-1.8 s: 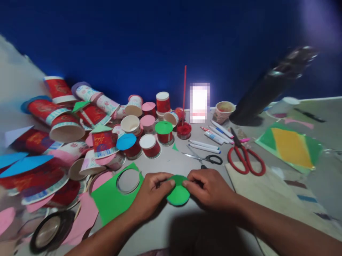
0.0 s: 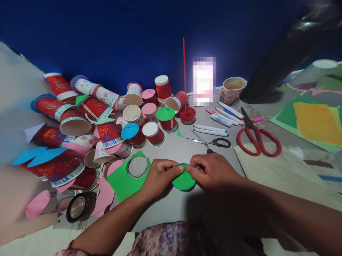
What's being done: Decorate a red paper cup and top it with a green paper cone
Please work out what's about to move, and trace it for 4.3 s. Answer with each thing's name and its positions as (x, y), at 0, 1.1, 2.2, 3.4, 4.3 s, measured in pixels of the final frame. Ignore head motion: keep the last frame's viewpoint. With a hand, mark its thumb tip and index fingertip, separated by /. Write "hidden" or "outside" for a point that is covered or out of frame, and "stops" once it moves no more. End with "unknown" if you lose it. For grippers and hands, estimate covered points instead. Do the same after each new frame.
green paper cone: (184, 178) (184, 179) (172, 163) (169, 156) (177, 164)
white and blue glue tube: (222, 119) (222, 119) (222, 119) (220, 119) (184, 160)
left hand: (187, 168)/(183, 175) (187, 168)/(184, 173) (177, 157)/(177, 167) (165, 149)/(172, 153) (162, 151)/(185, 153)
right hand: (189, 168)/(194, 174) (190, 169)/(196, 175) (208, 133)/(210, 141) (218, 123)/(221, 122) (188, 163)/(184, 157)

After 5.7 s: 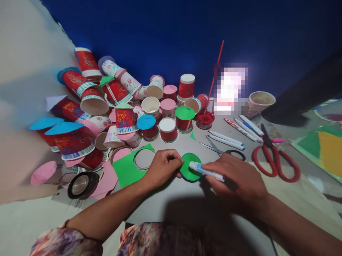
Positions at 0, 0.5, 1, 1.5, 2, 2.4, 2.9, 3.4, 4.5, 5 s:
green paper cone: (190, 167) (193, 167) (195, 170) (196, 168) (194, 168) (194, 167) (193, 169) (192, 171) (189, 168) (177, 158)
white and blue glue tube: (205, 171) (201, 168) (204, 168) (198, 169) (197, 166) (199, 166) (200, 167) (196, 166) (210, 164) (224, 129)
left hand: (187, 160)/(181, 165) (194, 164)/(194, 156) (193, 166)/(194, 157) (193, 162)/(194, 164) (194, 161)/(199, 161) (192, 158)/(195, 155) (192, 160)/(196, 159) (193, 161)/(194, 159) (188, 155)/(189, 165) (177, 147)/(180, 152)
right hand: (209, 173)/(201, 171) (202, 171)/(197, 166) (201, 168)/(201, 164) (201, 172)/(197, 169) (201, 172)/(197, 169) (203, 171)/(198, 168) (202, 171)/(199, 166) (205, 172)/(196, 172) (212, 166)/(207, 159) (233, 131)/(229, 126)

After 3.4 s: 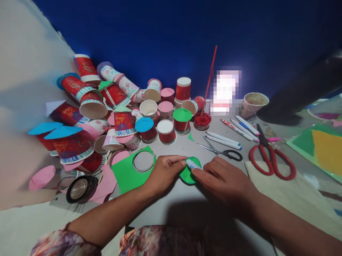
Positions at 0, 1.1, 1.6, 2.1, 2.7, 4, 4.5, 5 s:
green paper cone: (190, 171) (187, 168) (176, 159) (179, 164) (184, 171) (185, 170) (184, 173) (186, 178)
white and blue glue tube: (193, 166) (206, 164) (223, 129) (226, 129) (226, 135) (204, 140) hidden hidden
left hand: (191, 162)/(192, 159) (186, 156)/(187, 166) (175, 148)/(178, 153) unknown
right hand: (203, 173)/(194, 172) (209, 166)/(204, 159) (230, 131)/(225, 127) (228, 136)/(227, 133) (229, 138)/(226, 137) (208, 141)/(213, 149) (162, 137)/(166, 126) (161, 134)/(165, 123)

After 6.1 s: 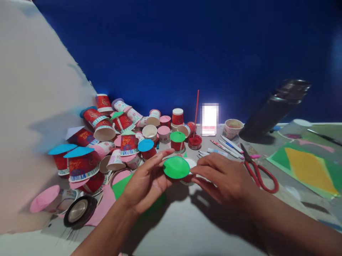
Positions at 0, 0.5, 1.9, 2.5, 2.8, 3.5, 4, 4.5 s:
green paper cone: (176, 168) (190, 162) (191, 165) (190, 163) (190, 164) (192, 165) (191, 163) (190, 163)
left hand: (164, 155)/(175, 151) (173, 159)/(181, 158) (185, 161)/(181, 171) (186, 164)/(186, 157) (185, 163)/(182, 158) (190, 175)/(193, 159) (186, 174)/(190, 171) (184, 174)/(187, 171)
right hand: (199, 175)/(195, 174) (201, 164)/(205, 170) (196, 159)/(203, 169) (197, 166)/(193, 156) (197, 167)/(193, 158) (196, 171)/(194, 159) (197, 169)/(196, 161) (197, 169)/(194, 158)

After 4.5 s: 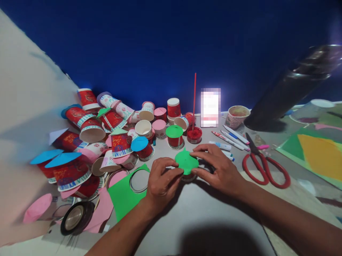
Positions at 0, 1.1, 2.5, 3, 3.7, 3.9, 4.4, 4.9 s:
left hand: (180, 173)/(183, 171) (183, 170)/(182, 155) (178, 161)/(179, 150) (179, 161)/(185, 152) (189, 173)/(183, 150) (189, 173)/(184, 151) (179, 167)/(183, 156) (187, 179)/(185, 170)

